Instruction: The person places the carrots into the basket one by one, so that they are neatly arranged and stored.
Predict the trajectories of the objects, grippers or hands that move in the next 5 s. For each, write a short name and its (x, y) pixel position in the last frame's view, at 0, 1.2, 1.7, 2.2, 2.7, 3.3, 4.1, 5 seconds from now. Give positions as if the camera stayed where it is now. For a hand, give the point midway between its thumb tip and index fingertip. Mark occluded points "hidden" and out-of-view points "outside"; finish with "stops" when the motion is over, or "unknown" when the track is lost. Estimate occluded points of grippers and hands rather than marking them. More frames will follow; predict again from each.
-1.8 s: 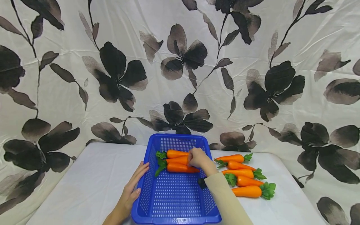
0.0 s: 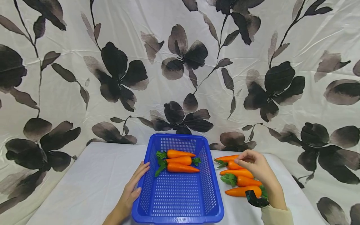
orange carrot with broad leaves: (247, 192) (247, 192) (247, 192) (247, 193) (247, 193) (248, 188) (247, 179) (240, 167)
right hand: (230, 160) (246, 172) (246, 177) (247, 190) (247, 191) (247, 186) (245, 177) (239, 167)

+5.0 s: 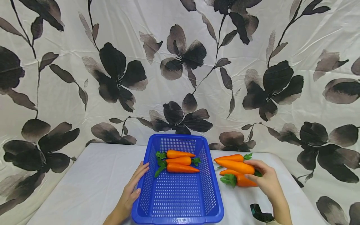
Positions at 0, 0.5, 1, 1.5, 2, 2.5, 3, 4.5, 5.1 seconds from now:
orange carrot with broad leaves: (240, 167) (229, 161) (214, 149) (197, 147) (188, 157) (184, 165) (181, 169) (180, 176) (180, 176)
right hand: (239, 167) (229, 161) (214, 149) (197, 147) (188, 156) (184, 163) (181, 168) (183, 169) (188, 159)

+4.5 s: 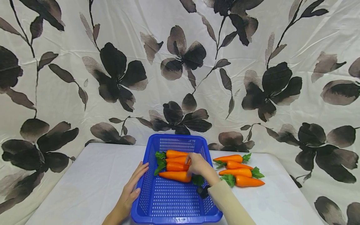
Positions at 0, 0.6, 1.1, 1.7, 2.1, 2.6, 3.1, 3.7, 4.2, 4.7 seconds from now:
plump red-orange carrot with broad leaves: (245, 181) (245, 181) (245, 181) (245, 181) (245, 181) (245, 181) (244, 182) (243, 182) (243, 182) (245, 171)
right hand: (182, 169) (187, 159) (206, 154) (239, 157) (249, 165) (182, 157) unknown

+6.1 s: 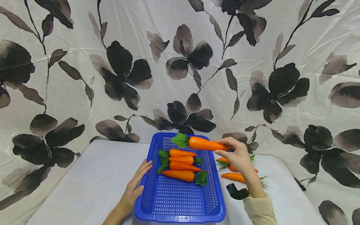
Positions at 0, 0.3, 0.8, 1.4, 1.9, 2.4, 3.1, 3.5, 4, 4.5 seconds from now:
plump red-orange carrot with broad leaves: (202, 144) (185, 154) (174, 171) (174, 177) (175, 181) stops
right hand: (210, 146) (193, 153) (181, 166) (181, 176) (182, 180) (175, 180) (176, 177) (179, 168) (197, 156) (235, 153)

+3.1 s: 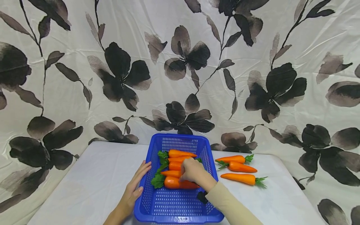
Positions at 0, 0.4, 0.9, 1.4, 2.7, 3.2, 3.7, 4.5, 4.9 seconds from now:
slender orange carrot with thin leaves: (242, 179) (242, 179) (242, 179) (242, 179) hidden (242, 178) (243, 176) (246, 164) (241, 157)
right hand: (176, 178) (178, 169) (196, 156) (233, 152) unknown

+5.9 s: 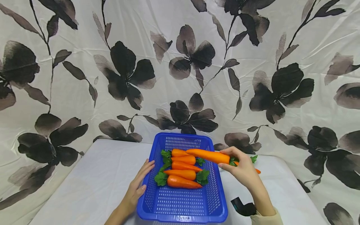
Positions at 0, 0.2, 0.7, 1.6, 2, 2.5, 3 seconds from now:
slender orange carrot with thin leaves: (213, 156) (202, 158) (185, 173) (181, 188) (184, 191) stops
right hand: (214, 157) (205, 159) (186, 171) (184, 185) (182, 185) (187, 188) (188, 178)

